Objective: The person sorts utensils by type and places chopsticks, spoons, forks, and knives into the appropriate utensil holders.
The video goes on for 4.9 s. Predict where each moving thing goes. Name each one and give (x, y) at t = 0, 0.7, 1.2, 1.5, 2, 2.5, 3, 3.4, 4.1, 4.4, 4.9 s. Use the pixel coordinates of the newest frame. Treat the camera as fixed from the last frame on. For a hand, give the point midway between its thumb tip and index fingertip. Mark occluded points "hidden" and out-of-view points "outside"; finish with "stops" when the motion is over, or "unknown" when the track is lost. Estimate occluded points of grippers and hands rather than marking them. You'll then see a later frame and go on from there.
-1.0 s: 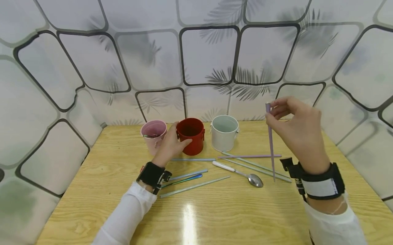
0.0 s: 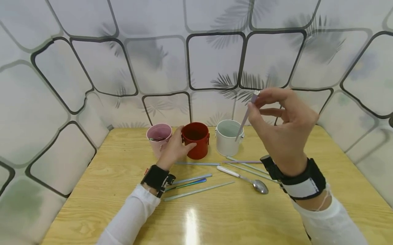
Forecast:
purple chopstick: (245, 119) (223, 122) (205, 126) (200, 128) (195, 130) (193, 135) (193, 138) (193, 139) (190, 139) (184, 137) (181, 135)
right hand: (257, 100) (238, 110) (212, 116) (202, 122) (194, 131) (192, 136) (192, 140) (192, 140) (190, 141) (186, 144) (185, 145)

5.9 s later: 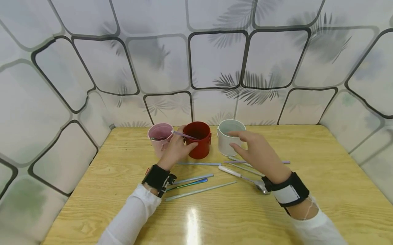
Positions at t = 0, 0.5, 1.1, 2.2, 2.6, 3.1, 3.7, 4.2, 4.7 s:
purple chopstick: (244, 162) (244, 162) (244, 162) (239, 162) (239, 162) (239, 161) (235, 160) (226, 160) (228, 151)
right hand: (229, 140) (245, 144) (239, 158) (241, 162) (241, 162) (241, 162) (236, 164) (227, 164) (220, 154)

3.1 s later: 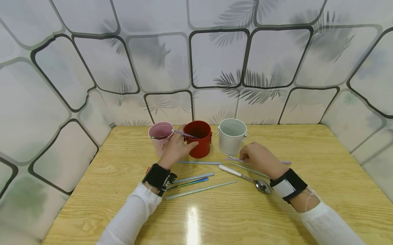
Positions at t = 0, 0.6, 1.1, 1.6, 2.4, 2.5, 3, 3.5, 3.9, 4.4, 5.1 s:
purple chopstick: (241, 161) (236, 160) (227, 160) (229, 151) (216, 135) (217, 134) (207, 129) (196, 133) (191, 137) stops
right hand: (242, 162) (237, 163) (228, 163) (221, 154) (216, 137) (216, 135) (206, 132) (196, 136) (190, 138) stops

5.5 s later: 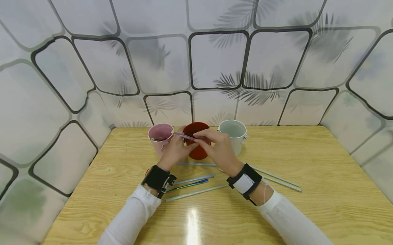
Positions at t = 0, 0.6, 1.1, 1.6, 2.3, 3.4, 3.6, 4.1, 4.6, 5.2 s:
pale green chopstick: (265, 172) (265, 172) (265, 172) (265, 172) (265, 172) (265, 172) (245, 163) (245, 164) (244, 155) (232, 147)
right hand: (195, 139) (212, 137) (237, 129) (248, 139) (245, 154) (245, 162) (245, 164) (247, 164) (245, 157) (235, 151)

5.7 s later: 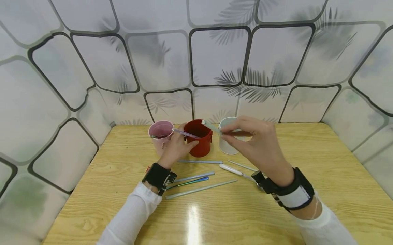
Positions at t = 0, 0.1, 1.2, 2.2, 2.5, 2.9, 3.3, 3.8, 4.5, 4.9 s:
pale green chopstick: (219, 132) (216, 130) (205, 122) (196, 133) stops
right hand: (222, 137) (219, 134) (206, 122) (197, 135) (197, 137) (197, 137) (196, 137) (195, 139) (199, 139) (212, 144)

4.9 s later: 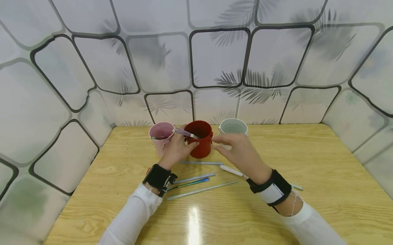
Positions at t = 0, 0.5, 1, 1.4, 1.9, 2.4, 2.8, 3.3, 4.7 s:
pale green chopstick: (297, 187) (297, 187) (297, 187) (244, 166) (244, 166) (242, 167) (241, 164) (237, 153) (220, 120)
right hand: (212, 145) (233, 158) (241, 163) (242, 165) (244, 167) (245, 166) (245, 163) (240, 156) (221, 125)

